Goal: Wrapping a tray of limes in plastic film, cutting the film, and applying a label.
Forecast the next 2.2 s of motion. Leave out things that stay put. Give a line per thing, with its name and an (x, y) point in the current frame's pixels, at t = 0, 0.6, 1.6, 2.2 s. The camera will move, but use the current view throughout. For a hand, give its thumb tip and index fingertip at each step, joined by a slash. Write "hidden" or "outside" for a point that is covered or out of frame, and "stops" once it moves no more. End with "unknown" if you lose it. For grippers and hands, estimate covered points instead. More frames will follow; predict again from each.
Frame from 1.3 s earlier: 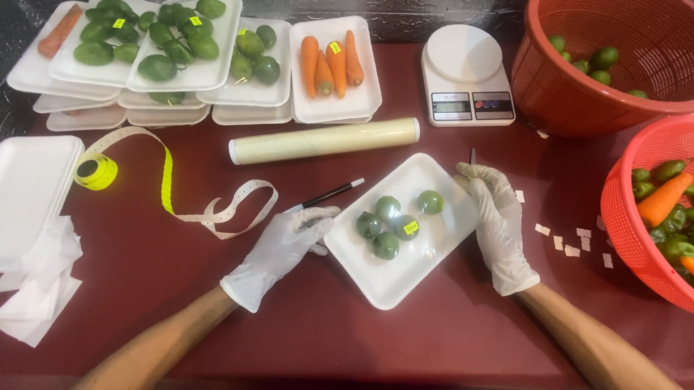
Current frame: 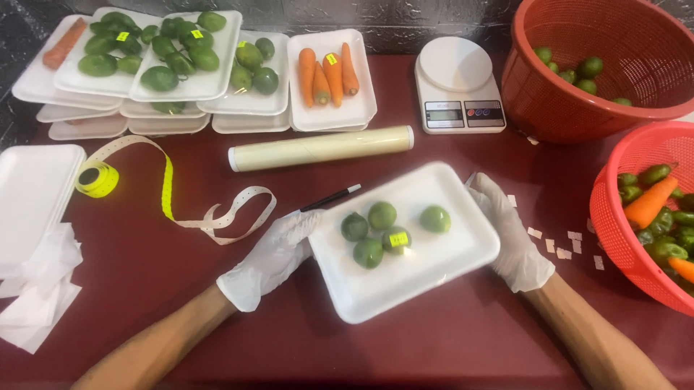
wrapped white tray of limes: (402, 242) (290, 91) (289, 52) (298, 55)
left hand: (325, 213)/(343, 215) (229, 125)/(243, 116) (244, 90)/(245, 86) (260, 87)/(273, 86)
right hand: (473, 183)/(456, 195) (413, 236)/(400, 228) (416, 236)/(401, 237) (416, 240)/(402, 242)

